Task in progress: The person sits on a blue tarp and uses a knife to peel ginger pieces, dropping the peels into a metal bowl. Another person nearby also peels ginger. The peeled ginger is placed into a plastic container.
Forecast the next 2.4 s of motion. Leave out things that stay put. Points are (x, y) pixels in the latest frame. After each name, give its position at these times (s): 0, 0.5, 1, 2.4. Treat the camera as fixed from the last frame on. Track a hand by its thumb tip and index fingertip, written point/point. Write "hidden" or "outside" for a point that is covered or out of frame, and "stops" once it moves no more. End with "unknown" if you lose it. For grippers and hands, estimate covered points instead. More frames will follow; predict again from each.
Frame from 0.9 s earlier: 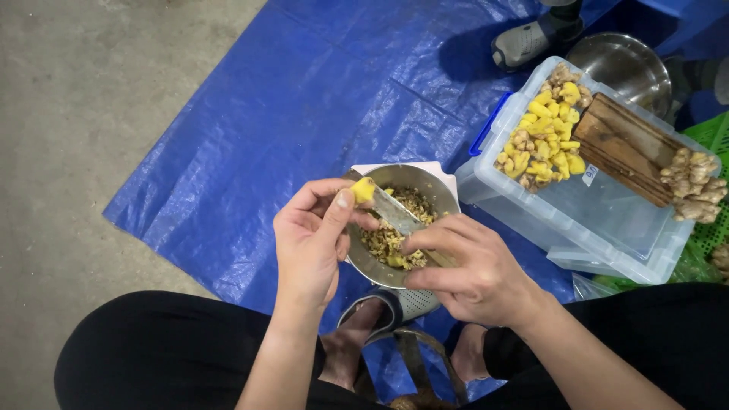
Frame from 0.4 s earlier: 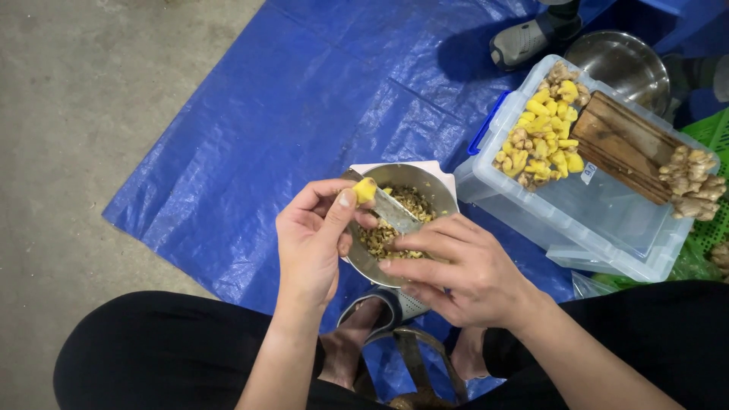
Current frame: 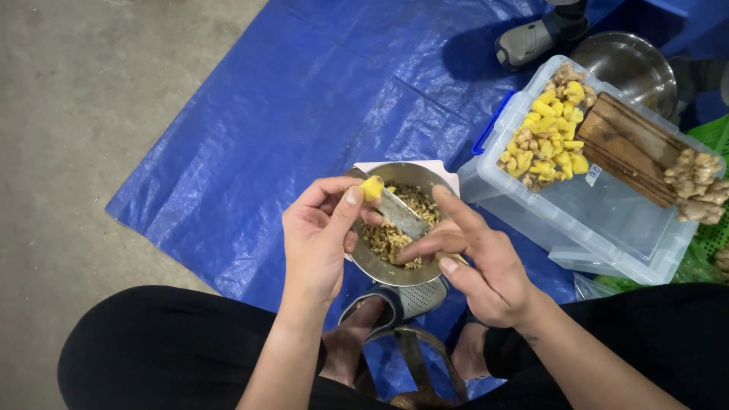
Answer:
small peeled yellow ginger piece: (371, 188) (373, 188) (387, 192) hidden
left hand: (359, 192)/(365, 185) (360, 191)/(365, 184) (377, 192)/(375, 188) (554, 107)/(568, 102)
right hand: (441, 260)/(437, 189) (446, 256)/(411, 210) (390, 252)/(410, 268) (367, 246)/(361, 243)

